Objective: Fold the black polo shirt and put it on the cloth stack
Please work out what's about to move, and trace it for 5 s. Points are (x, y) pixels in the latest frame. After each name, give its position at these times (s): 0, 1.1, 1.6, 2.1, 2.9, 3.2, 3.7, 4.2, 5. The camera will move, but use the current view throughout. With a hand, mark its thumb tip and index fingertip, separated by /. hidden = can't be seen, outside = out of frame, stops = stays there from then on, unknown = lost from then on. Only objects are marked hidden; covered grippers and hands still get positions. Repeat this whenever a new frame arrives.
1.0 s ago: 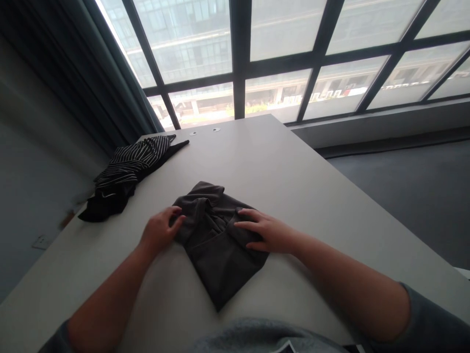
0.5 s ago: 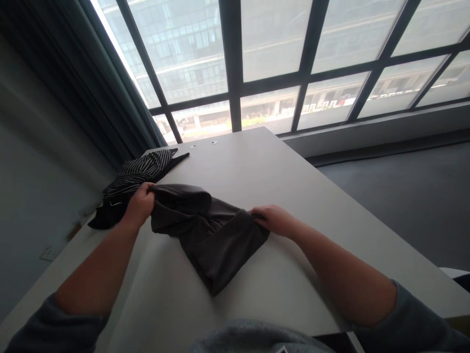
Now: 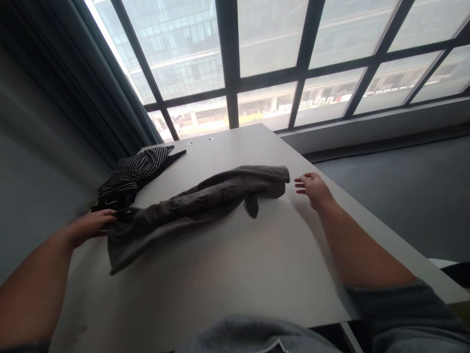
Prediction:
dark gray polo shirt: (195, 208) (231, 237) (130, 83) (121, 180) (119, 182) (120, 184) (117, 194) stops
left hand: (125, 214)/(123, 216) (172, 232)/(190, 221) (94, 67)/(71, 65) (126, 196)/(128, 192) (133, 204)/(133, 199) (139, 208)/(135, 201) (156, 212)/(146, 205) (213, 217)/(212, 205) (222, 223)/(217, 207)
right hand: (296, 177)/(300, 179) (305, 190)/(302, 194) (302, 182)/(295, 184) (289, 190)/(287, 191) (284, 192)/(283, 192) (284, 192)/(282, 192) (265, 205)/(259, 196) (255, 209)/(250, 198) (247, 220)/(239, 205)

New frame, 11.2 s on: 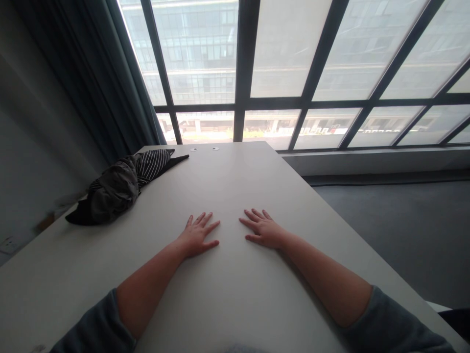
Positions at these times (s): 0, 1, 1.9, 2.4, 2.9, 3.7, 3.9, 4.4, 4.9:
dark gray polo shirt: (115, 189) (115, 189) (115, 189) (115, 185) (111, 179) (162, 192) (187, 217) (188, 219) (200, 226)

